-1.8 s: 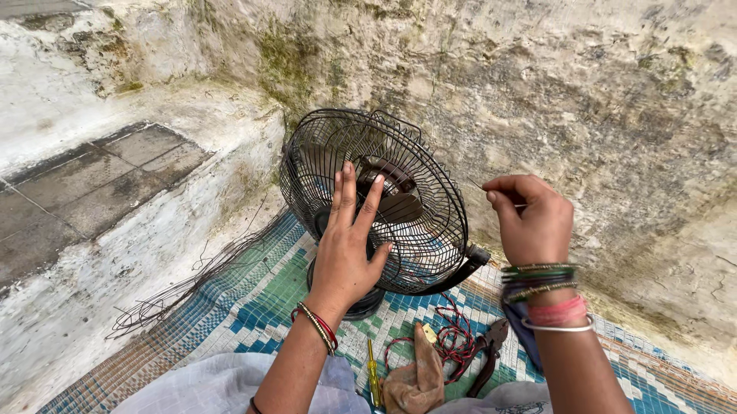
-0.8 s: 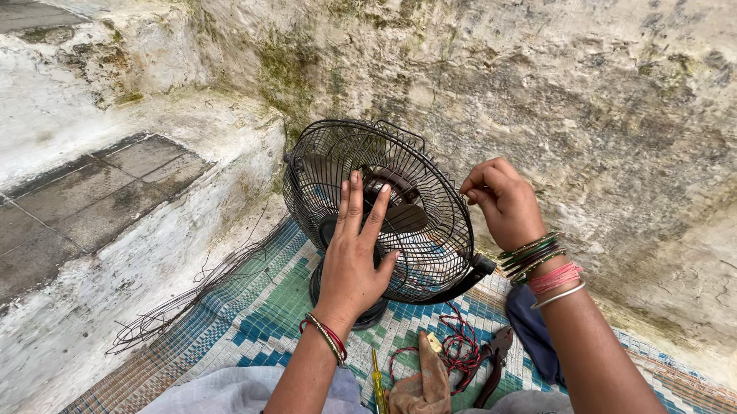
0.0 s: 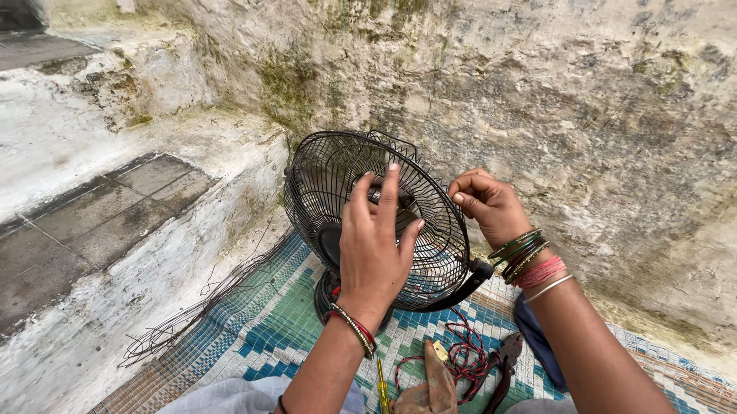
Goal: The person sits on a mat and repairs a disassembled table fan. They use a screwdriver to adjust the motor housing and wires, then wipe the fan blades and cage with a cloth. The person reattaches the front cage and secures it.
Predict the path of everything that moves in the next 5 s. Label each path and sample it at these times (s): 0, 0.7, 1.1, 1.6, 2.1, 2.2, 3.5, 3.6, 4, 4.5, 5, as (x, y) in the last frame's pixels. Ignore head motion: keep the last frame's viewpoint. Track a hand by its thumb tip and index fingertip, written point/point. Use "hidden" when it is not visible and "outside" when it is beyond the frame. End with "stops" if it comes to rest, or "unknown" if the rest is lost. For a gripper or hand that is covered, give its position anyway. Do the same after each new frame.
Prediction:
left hand: (421, 220)/(395, 166) (424, 204)/(434, 198) (431, 208)/(429, 205) (440, 198)/(430, 197) (434, 194)/(431, 190) (434, 195)/(431, 189) (438, 210)/(431, 207) (437, 213)/(435, 202) (436, 214)/(436, 202) (459, 270)/(444, 202) (386, 235)/(437, 198)
right hand: (454, 199)/(450, 197) (450, 200)/(447, 200) (450, 198)/(447, 192) (454, 196)/(458, 181) (447, 208)/(470, 179) (447, 208)/(471, 180) (457, 196)/(463, 183) (463, 194)/(468, 181) (458, 194)/(462, 182) (490, 192)/(497, 181) (446, 314)/(455, 304)

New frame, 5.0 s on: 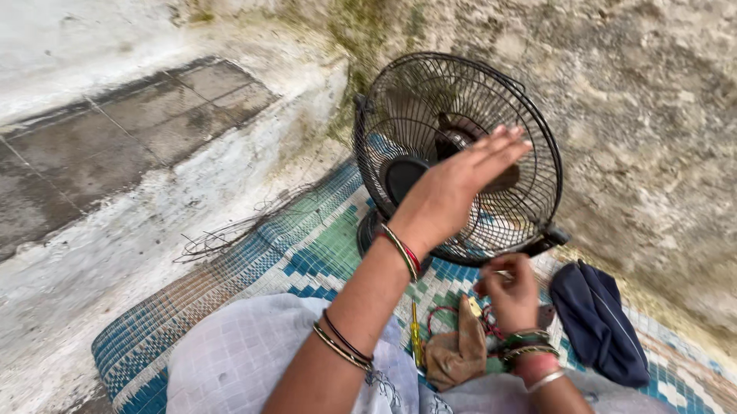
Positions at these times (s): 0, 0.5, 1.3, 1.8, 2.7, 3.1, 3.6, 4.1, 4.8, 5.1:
black table fan: (453, 164) (442, 152) (437, 155) (436, 150) (443, 144) (444, 137) (441, 145) (443, 140) (445, 138) (441, 133)
brown cleaning cloth: (457, 351) (445, 350) (454, 201) (388, 286) (357, 226) (347, 206) (382, 269) hidden hidden hidden
left hand: (454, 177)/(528, 143) (448, 170)/(493, 157) (450, 156)/(475, 137) (448, 157)/(478, 147) (460, 160)/(480, 152) (462, 163)/(480, 152) (462, 169)/(479, 153) (459, 173)/(475, 152) (456, 181)/(478, 139) (453, 176)/(472, 140)
right hand: (488, 270)/(499, 262) (447, 300)/(454, 297) (489, 252)/(480, 245) (410, 256)/(407, 242) (388, 258)/(387, 244) (362, 236)/(359, 216) (387, 267)/(394, 252) (353, 256)/(347, 238) (339, 216)/(339, 198) (337, 213)/(338, 199)

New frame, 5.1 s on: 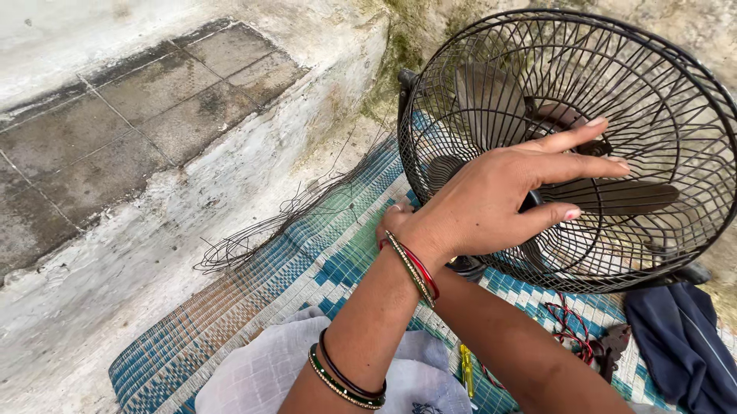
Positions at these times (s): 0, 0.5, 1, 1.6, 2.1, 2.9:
black table fan: (562, 158) (567, 169) (587, 169) (579, 173) (589, 176) (540, 162)
brown cleaning cloth: hidden hidden hidden (493, 304) (525, 313) (528, 310)
left hand: (573, 217)/(619, 175) (581, 231)/(638, 190) (591, 229)/(654, 189) (588, 228)/(642, 196) (587, 220)/(637, 191) (568, 239)/(640, 186)
right hand: (377, 222)/(377, 204) (441, 316)/(433, 286) (482, 295)/(488, 289) (492, 310)/(490, 305) (541, 287)/(552, 275) (538, 282)/(541, 279)

